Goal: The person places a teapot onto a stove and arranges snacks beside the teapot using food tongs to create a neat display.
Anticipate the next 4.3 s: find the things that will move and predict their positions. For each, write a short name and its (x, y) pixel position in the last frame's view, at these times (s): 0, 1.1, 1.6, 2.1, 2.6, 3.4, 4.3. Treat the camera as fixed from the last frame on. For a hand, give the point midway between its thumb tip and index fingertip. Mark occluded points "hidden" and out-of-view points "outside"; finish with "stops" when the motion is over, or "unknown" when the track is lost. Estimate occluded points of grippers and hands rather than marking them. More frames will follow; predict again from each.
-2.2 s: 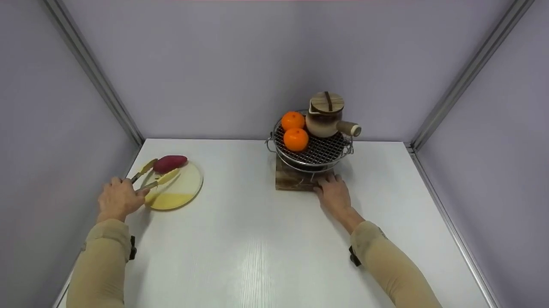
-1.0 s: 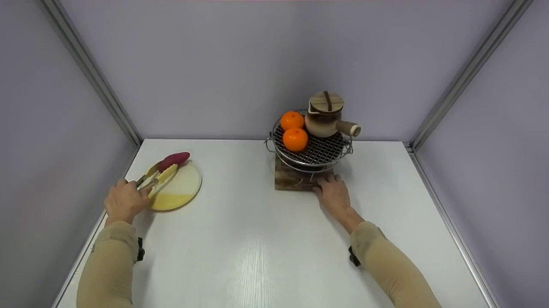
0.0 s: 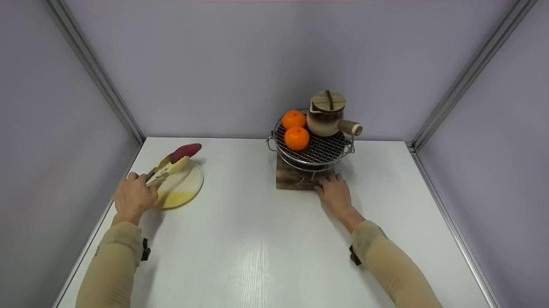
metal food tongs with yellow tips: (160, 174) (181, 164) (189, 161) (202, 159) (216, 158) (236, 159) (265, 163)
purple sweet potato: (185, 152) (210, 145) (222, 142) (235, 140) (250, 140) (272, 141) (301, 149)
left hand: (150, 183) (170, 172) (179, 169) (190, 166) (205, 167) (224, 168) (251, 171)

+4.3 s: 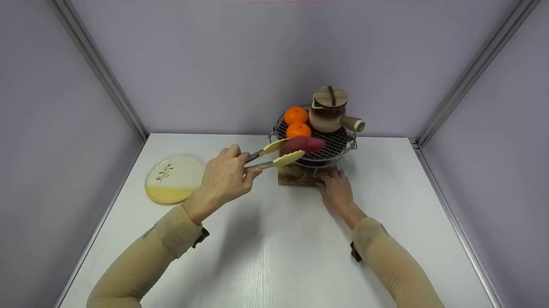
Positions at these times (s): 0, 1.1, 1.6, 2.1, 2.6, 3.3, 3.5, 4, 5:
metal food tongs with yellow tips: (267, 159) (287, 160) (293, 161) (296, 159) (297, 161) (294, 164) (292, 166) (285, 168) (245, 160)
purple sweet potato: (303, 145) (320, 148) (327, 149) stops
left hand: (252, 167) (271, 168) (282, 170) (286, 168) (288, 170) (282, 175) (281, 174) (273, 178) (237, 167)

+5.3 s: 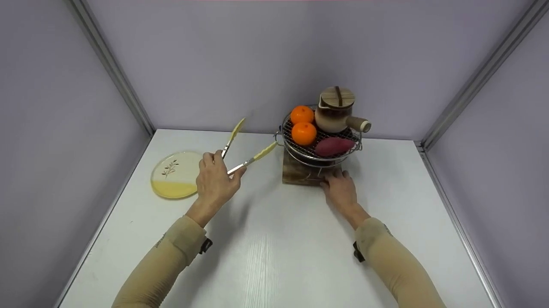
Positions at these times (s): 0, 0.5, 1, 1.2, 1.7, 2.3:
metal food tongs with yellow tips: (238, 156) (226, 154) (228, 161) (229, 162) (230, 166) (231, 167)
left hand: (231, 160) (221, 162) (224, 169) (226, 170) (226, 174) (227, 176)

